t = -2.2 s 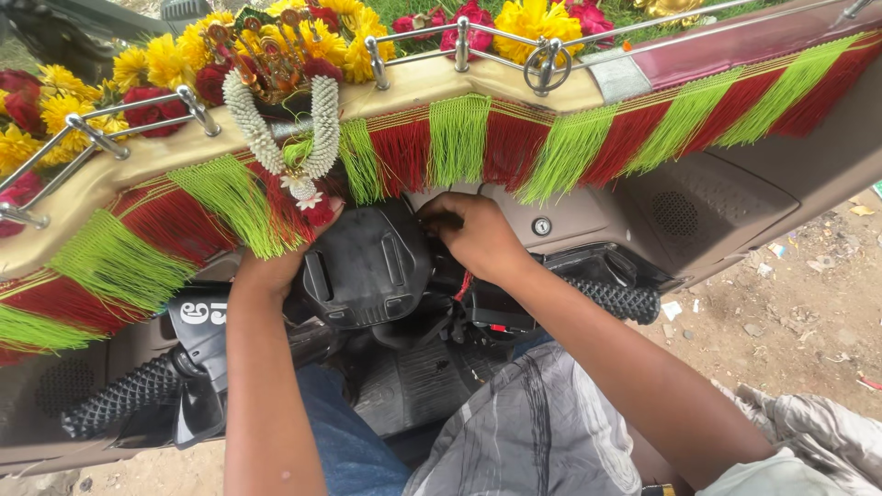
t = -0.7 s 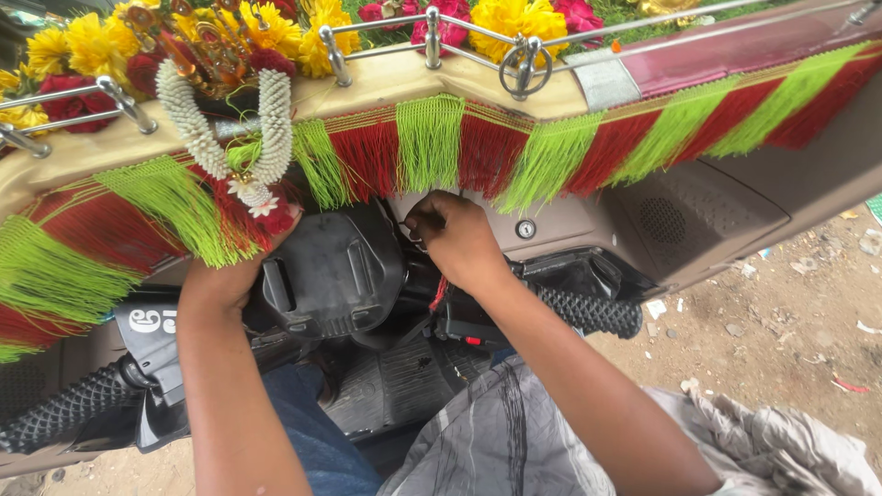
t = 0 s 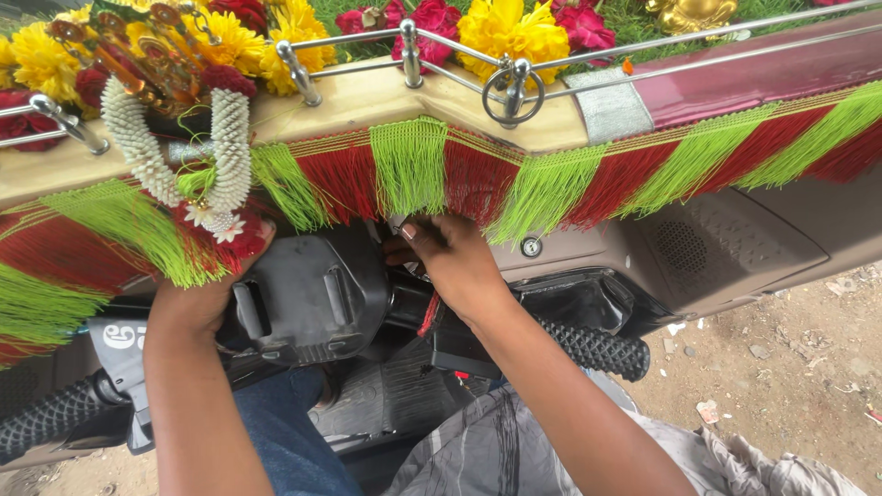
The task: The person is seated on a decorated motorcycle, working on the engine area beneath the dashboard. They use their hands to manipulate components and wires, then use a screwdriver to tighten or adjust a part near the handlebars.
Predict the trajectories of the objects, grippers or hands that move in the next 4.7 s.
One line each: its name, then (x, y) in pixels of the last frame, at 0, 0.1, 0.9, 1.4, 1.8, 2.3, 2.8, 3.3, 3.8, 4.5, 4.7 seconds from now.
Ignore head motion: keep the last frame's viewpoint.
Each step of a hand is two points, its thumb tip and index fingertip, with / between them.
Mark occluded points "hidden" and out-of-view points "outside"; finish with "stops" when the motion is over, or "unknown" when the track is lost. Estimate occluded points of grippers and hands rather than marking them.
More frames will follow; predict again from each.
left hand: (268, 235)/(233, 195) (263, 236)/(238, 204) (241, 257)/(222, 230) (247, 245)/(223, 216) (255, 236)/(235, 215) (271, 235)/(253, 210) (276, 229)/(256, 204) (278, 227)/(258, 198) (280, 231)/(259, 201) (288, 234)/(263, 208) (289, 235)/(271, 205)
right hand: (408, 227)/(397, 230) (412, 225)/(400, 230) (394, 250)/(386, 248) (393, 241)/(382, 239) (393, 245)/(387, 246) (398, 246)/(389, 249) (378, 227)/(394, 254) (384, 227)/(389, 235) (405, 242)/(398, 231) (409, 248)/(405, 253) (409, 253)/(403, 255)

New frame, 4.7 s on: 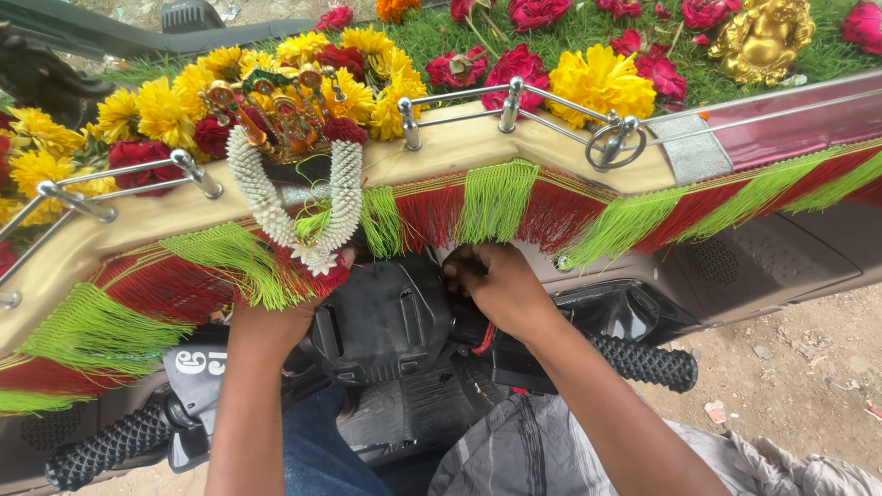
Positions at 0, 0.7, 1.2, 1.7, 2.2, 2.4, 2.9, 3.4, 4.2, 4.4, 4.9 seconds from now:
right hand: (457, 272)/(451, 274) (448, 256)/(453, 265) (457, 256)/(451, 256) (445, 253)/(458, 267) (450, 256)/(451, 264) (460, 244)/(466, 256) (455, 242)/(462, 262) (454, 257)/(461, 269) (461, 252)/(464, 258) (464, 266)/(464, 263) (467, 256)/(460, 259)

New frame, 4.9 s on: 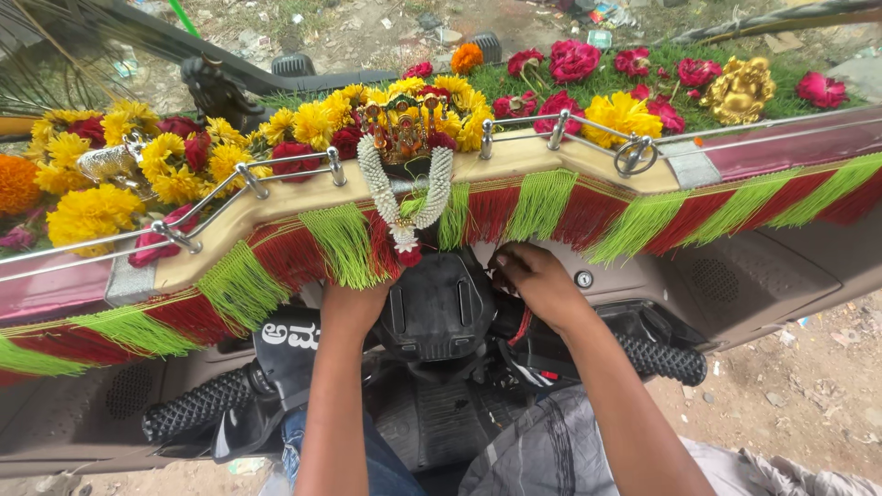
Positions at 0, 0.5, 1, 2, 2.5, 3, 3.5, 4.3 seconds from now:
large yellow marigold flower: (622, 120) (622, 120) (622, 120) (605, 86) stops
left hand: (404, 264)/(386, 249) (404, 268)/(391, 254) (406, 263)/(389, 249) (370, 282)/(372, 288) (369, 282)/(375, 286) (371, 280)/(374, 291) stops
right hand: (500, 261)/(493, 265) (489, 266)/(492, 267) (490, 254)/(490, 268) (645, 75)/(642, 44) (624, 145)/(607, 131) (680, 125)/(629, 113) (665, 138)/(655, 122) (685, 97)/(669, 89)

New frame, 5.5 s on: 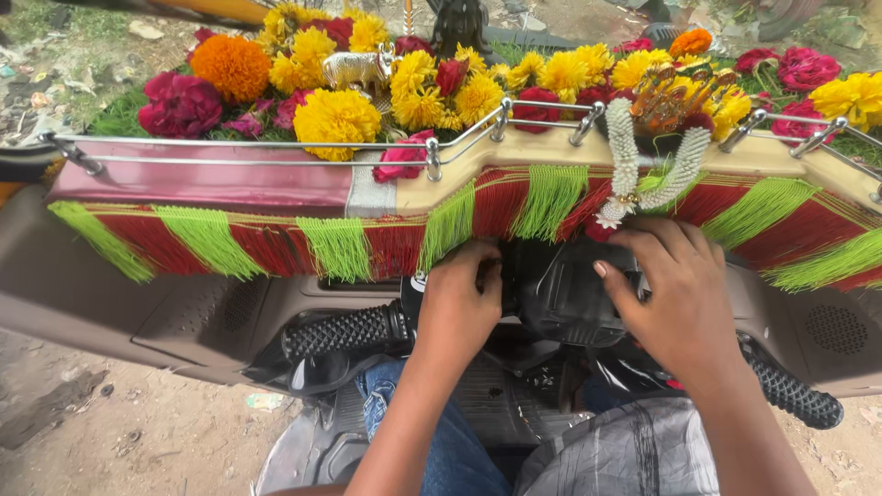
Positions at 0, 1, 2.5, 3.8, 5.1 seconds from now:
left hand: (495, 269)/(495, 256) (502, 262)/(496, 263) (507, 263)/(501, 267) (488, 259)/(487, 258) (498, 251)/(489, 251)
right hand: (601, 275)/(617, 245) (572, 249)/(587, 228) (564, 337)/(602, 241) (540, 347)/(595, 252) (541, 347)/(592, 253)

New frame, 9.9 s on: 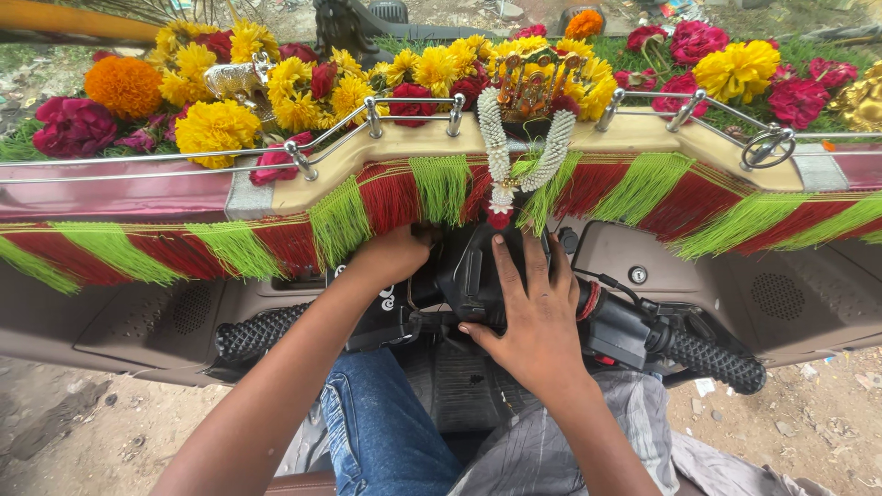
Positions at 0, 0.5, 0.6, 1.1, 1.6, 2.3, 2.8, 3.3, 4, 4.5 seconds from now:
left hand: (430, 234)/(430, 232) (435, 235)/(432, 237) (433, 237)/(433, 235) (431, 237)/(425, 236) (419, 246)/(428, 232) (381, 259)/(370, 254) (379, 256)/(371, 254) (380, 257)/(372, 256) (377, 260)/(368, 253) (381, 271)/(376, 250)
right hand: (466, 332)/(500, 238) (463, 332)/(499, 238) (464, 331)/(498, 236) (464, 330)/(497, 237) (464, 330)/(497, 239) (877, 67)/(876, 44) (708, 139)/(701, 122) (763, 97)/(742, 86) (757, 140)/(747, 121) (881, 79)/outside

